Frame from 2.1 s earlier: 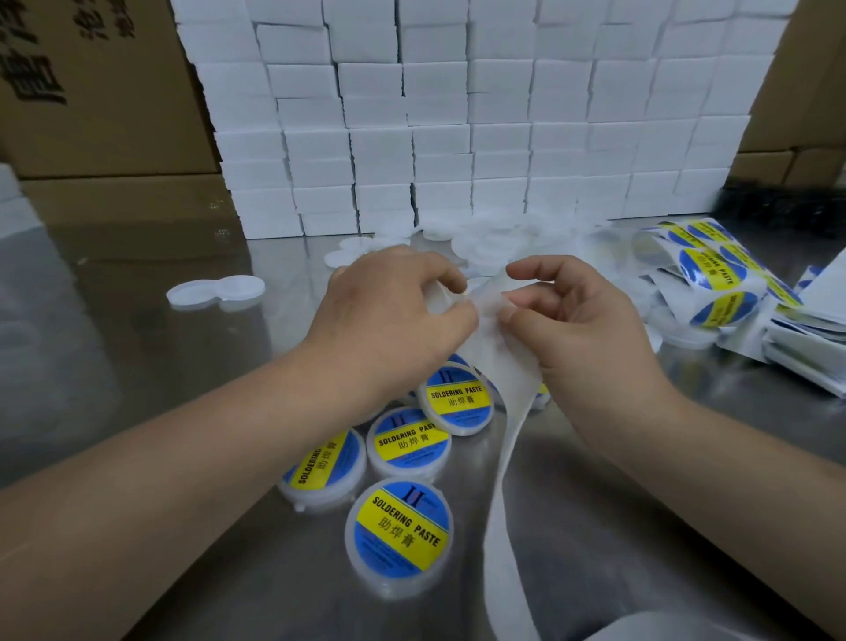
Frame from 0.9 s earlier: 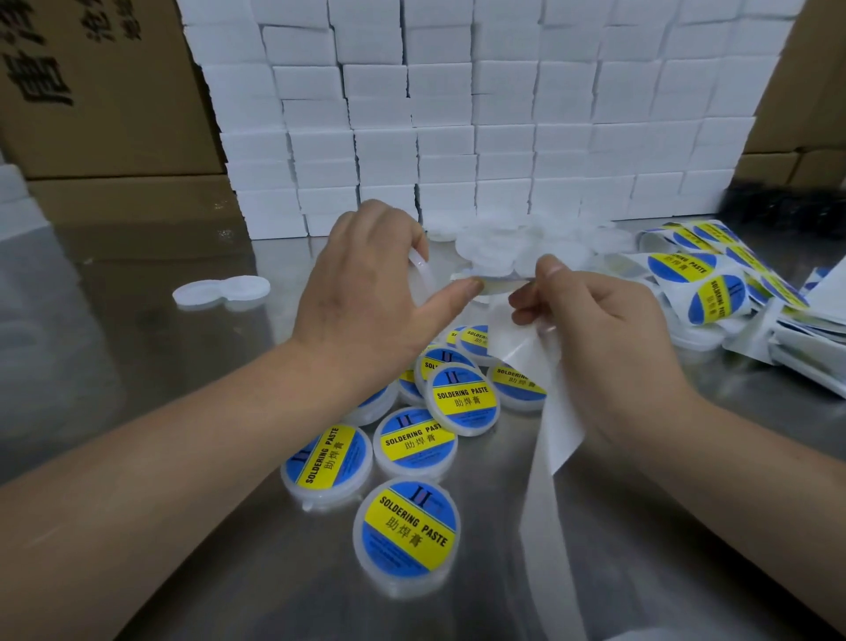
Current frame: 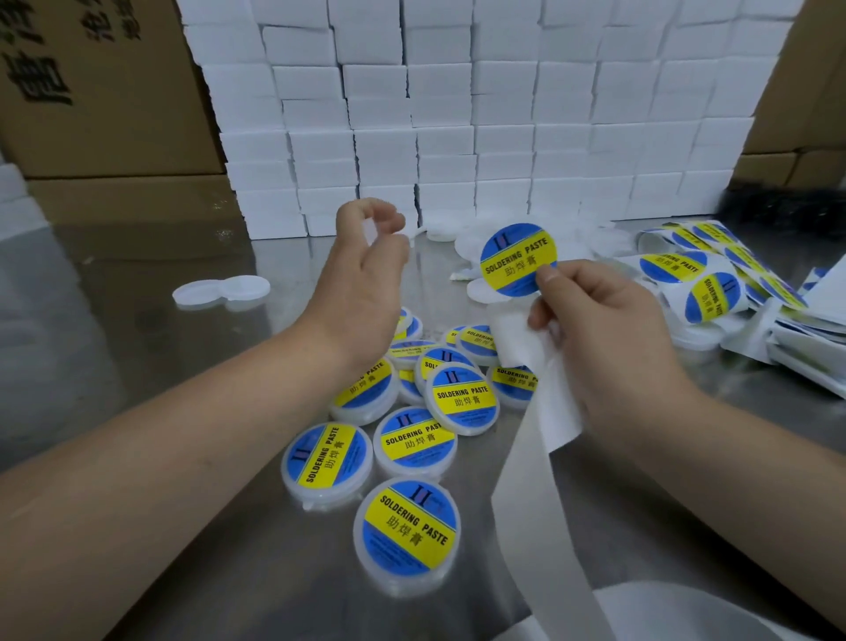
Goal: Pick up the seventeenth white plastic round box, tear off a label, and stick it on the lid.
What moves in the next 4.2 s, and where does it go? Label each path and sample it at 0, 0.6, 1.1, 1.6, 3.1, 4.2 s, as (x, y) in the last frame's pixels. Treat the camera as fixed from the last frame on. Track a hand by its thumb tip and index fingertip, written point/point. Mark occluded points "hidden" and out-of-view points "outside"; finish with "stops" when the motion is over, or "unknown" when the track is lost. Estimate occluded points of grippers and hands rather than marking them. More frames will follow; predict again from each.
white round plastic box: (371, 235) (443, 288) (464, 296) (465, 298) (462, 329) (432, 370)
round blue and yellow label: (518, 259) (473, 292) (469, 297) (469, 299) (467, 324) (431, 365)
long white label backing strip: (539, 370) (531, 387) (532, 392) (533, 393) (532, 395) (476, 335)
left hand: (411, 229)/(408, 214) (435, 223)/(481, 245) (483, 266)/(497, 245) (484, 272)/(496, 247) (476, 258)/(478, 293) (464, 239)/(483, 246)
right hand: (536, 265)/(522, 293) (486, 297)/(481, 330) (493, 299)/(497, 353) (490, 298)/(489, 345) (506, 301)/(498, 347) (548, 280)/(538, 304)

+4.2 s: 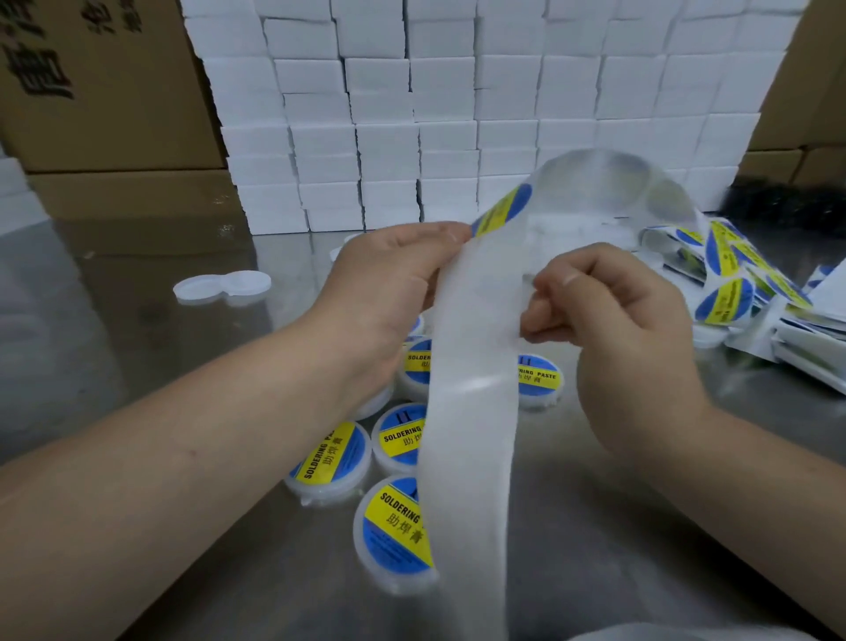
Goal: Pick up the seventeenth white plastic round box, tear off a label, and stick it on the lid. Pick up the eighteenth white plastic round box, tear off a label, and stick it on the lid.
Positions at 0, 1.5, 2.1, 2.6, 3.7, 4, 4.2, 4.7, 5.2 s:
white round plastic box: hidden hidden (451, 290) (464, 305) (415, 265) (413, 264) (412, 263) (432, 275) (441, 286)
round blue and yellow label: (502, 210) (530, 280) (503, 269) (491, 297) (479, 250) (446, 225) (471, 239) (496, 263) (509, 281)
long white label backing strip: (478, 330) (523, 346) (505, 358) (509, 378) (552, 384) (554, 377) (554, 377) (556, 373) (564, 388)
left hand: (467, 234)/(486, 241) (480, 241)/(474, 251) (482, 264)/(518, 267) (532, 311)/(512, 293) (463, 235)/(457, 268) (419, 214)/(400, 278) (449, 225)/(438, 279) (480, 245)/(460, 258) (492, 285)/(452, 262)
right hand: (552, 274)/(541, 299) (528, 307)/(519, 298) (495, 295)/(485, 299) (500, 316)/(484, 319) (558, 296)/(497, 291) (566, 295)/(498, 271) (567, 298)/(504, 292) (565, 299)/(513, 303) (530, 262)/(520, 294)

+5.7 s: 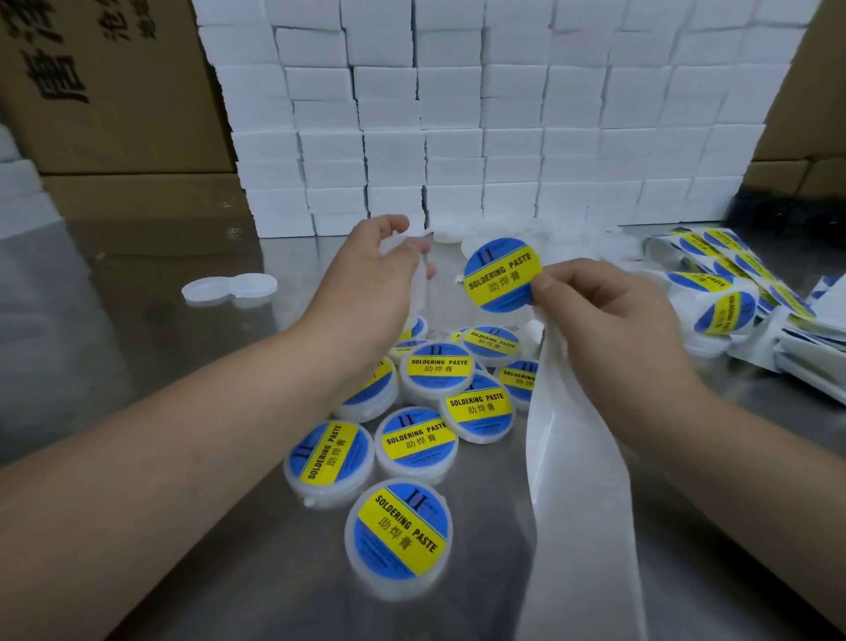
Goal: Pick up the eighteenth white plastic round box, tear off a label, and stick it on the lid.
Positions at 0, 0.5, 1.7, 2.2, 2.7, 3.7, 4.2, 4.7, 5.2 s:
white round plastic box: (412, 274) (439, 294) (461, 304) (478, 296) (472, 311) hidden hidden hidden (617, 474)
round blue and yellow label: (502, 275) (471, 304) (467, 309) (481, 300) (474, 311) hidden hidden hidden (617, 468)
long white label backing strip: (562, 397) (557, 406) (555, 414) (552, 417) (544, 422) (515, 375) (510, 359) (506, 358) (477, 344)
left hand: (409, 235)/(423, 217) (441, 248)/(478, 250) (492, 283)/(495, 258) (504, 291)/(532, 267) (487, 264)/(496, 267) (454, 329)/(465, 296) (494, 281)/(502, 254) (473, 265)/(494, 246) (461, 254)/(469, 243)
right hand: (525, 276)/(507, 294) (485, 306)/(479, 314) (485, 305)/(476, 321) (486, 306)/(480, 329) (480, 319)/(473, 316) (531, 321)/(518, 246) (505, 307)/(529, 233) (506, 312)/(535, 228) (565, 256)/(564, 254)

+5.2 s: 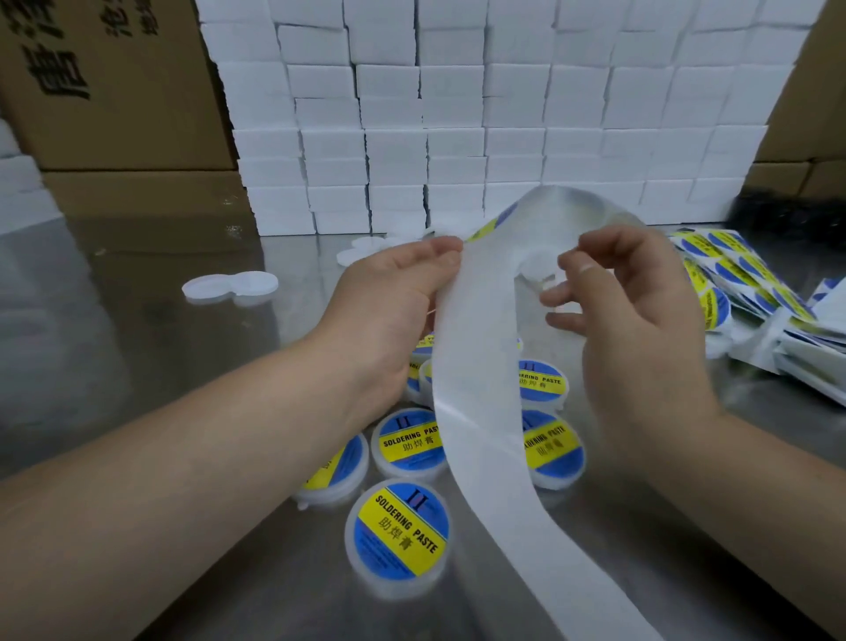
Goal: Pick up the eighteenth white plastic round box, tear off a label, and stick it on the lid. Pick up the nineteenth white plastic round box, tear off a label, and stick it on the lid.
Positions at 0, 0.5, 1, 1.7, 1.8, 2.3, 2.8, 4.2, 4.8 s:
white round plastic box: hidden hidden hidden (419, 245) (412, 251) (440, 194) (467, 280) (413, 245) (400, 245)
round blue and yellow label: (492, 223) (533, 270) (557, 243) (560, 247) (554, 250) (537, 249) (526, 256) (502, 254) (536, 255)
long white label backing strip: (478, 344) (508, 364) (531, 339) (538, 312) (530, 322) (524, 339) (527, 350) (539, 381) (567, 374)
left hand: (463, 253)/(471, 243) (503, 293)/(506, 260) (405, 244)/(421, 230) (413, 246)/(413, 251) (413, 229)/(406, 246) (429, 163)/(430, 90) (499, 276)/(528, 271) (486, 239)/(460, 226) (412, 242)/(435, 231)
right hand: (568, 256)/(566, 254) (502, 310)/(499, 278) (547, 298)/(521, 289) (544, 314)/(515, 266) (547, 321)/(516, 275) (533, 313)/(508, 269) (535, 308)/(504, 296) (548, 306)/(506, 306) (554, 260)/(544, 291)

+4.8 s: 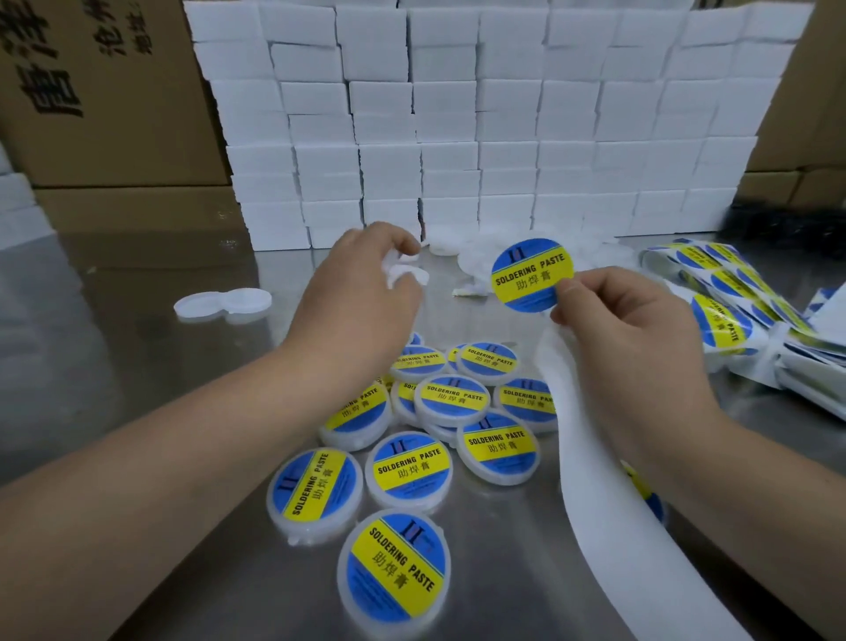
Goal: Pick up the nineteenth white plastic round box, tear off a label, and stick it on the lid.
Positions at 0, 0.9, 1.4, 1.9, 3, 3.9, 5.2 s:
white round plastic box: (393, 264) (459, 314) (460, 312) (459, 314) (463, 322) (486, 344) (423, 379)
round blue and yellow label: (531, 275) (462, 314) (463, 314) (462, 315) (467, 323) (487, 343) (424, 375)
long white label backing strip: (566, 397) (543, 429) (542, 428) (539, 429) (542, 427) (531, 435) (505, 376)
left hand: (406, 260)/(428, 250) (469, 273)/(491, 252) (484, 288)/(491, 252) (482, 289)/(494, 255) (489, 299)/(516, 267) (502, 275)/(533, 303) (500, 291)/(508, 265)
right hand: (549, 279)/(540, 312) (483, 341)/(463, 336) (484, 342)/(461, 338) (484, 340)/(461, 336) (487, 333)/(474, 349) (492, 323)/(489, 357) (494, 336)/(521, 275)

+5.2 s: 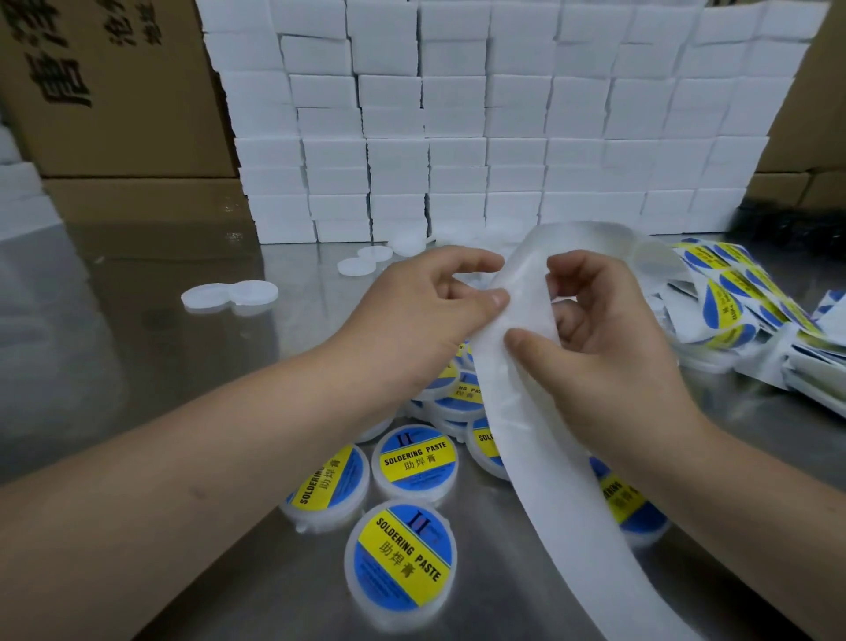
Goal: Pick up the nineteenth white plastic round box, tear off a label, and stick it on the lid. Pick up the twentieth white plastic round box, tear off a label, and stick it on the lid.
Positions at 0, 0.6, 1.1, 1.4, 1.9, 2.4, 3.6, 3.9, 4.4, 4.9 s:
white round plastic box: hidden (411, 273) (411, 273) (411, 273) (415, 270) (416, 269) (453, 298) (471, 309) (460, 315) hidden
round blue and yellow label: hidden hidden (524, 291) (523, 286) (519, 316) (519, 302) (516, 279) (520, 279) (504, 296) (465, 254)
long white label backing strip: (513, 370) (537, 392) (528, 392) (524, 394) (533, 395) (520, 377) (520, 372) (525, 381) (518, 388) (513, 359)
left hand: (510, 286)/(519, 260) (544, 344)/(576, 316) (514, 315)/(545, 261) (514, 307)/(557, 303) (435, 224)/(460, 220) (404, 279)/(405, 267) (426, 250)/(461, 239) (521, 300)/(519, 284) (527, 312)/(499, 293) (449, 229)/(418, 259)
right hand: (503, 330)/(532, 270) (522, 318)/(494, 301) (519, 352)/(500, 282) (499, 338)/(481, 298) (522, 347)/(495, 328) (530, 329)/(507, 334) (519, 303)/(509, 324) (511, 307)/(518, 338) (517, 328)/(494, 336) (524, 316)/(538, 256)

